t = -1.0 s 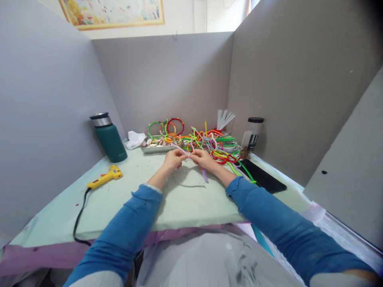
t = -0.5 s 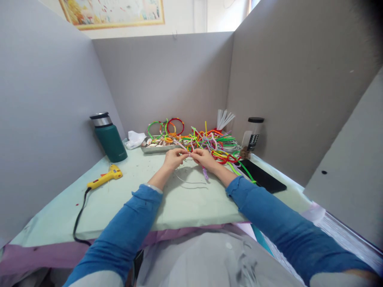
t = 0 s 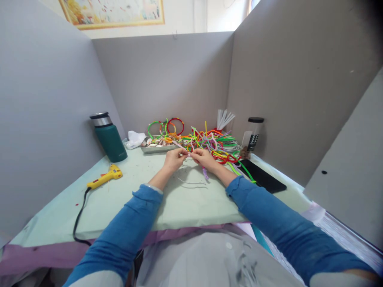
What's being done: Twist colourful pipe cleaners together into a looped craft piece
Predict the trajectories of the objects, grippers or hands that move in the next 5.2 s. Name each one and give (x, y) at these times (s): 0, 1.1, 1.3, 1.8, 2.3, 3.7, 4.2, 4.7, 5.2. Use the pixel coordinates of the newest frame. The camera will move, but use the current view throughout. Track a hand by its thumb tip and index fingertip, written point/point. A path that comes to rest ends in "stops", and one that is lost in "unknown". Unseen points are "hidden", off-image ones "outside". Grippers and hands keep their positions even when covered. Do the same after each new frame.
pale pink pipe cleaner: (183, 148) (186, 154) (186, 154) (185, 158) (185, 165) (187, 164) (188, 164) (187, 157) (184, 152)
left hand: (188, 156)/(188, 155) (188, 157)/(189, 157) (189, 157)/(189, 157) (189, 157)/(188, 159) (189, 157)/(187, 161) stops

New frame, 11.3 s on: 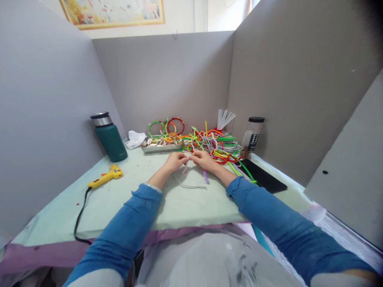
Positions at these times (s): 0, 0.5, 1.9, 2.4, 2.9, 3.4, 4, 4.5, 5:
pale pink pipe cleaner: (186, 164) (188, 166) (189, 166) (190, 161) (188, 159) (188, 156) (187, 155) (186, 157) (187, 158)

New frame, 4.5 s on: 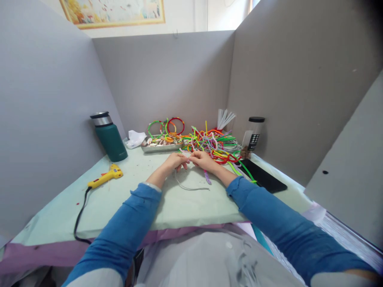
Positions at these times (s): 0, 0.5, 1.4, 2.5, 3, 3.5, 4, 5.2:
pale pink pipe cleaner: (186, 156) (187, 158) (188, 154) (187, 156) (186, 163) (187, 163) (187, 164) (190, 159)
left hand: (189, 159)/(189, 163) (190, 158)/(188, 161) (189, 156)/(190, 155) (189, 158)/(188, 163) stops

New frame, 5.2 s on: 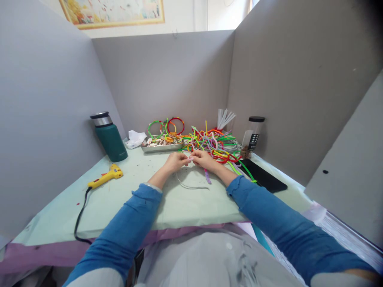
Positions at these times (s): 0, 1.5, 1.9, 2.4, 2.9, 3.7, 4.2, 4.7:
left hand: (192, 160)/(188, 165) (189, 159)/(189, 163) (189, 159)/(189, 162) (188, 157)/(186, 158) (188, 156)/(188, 156) stops

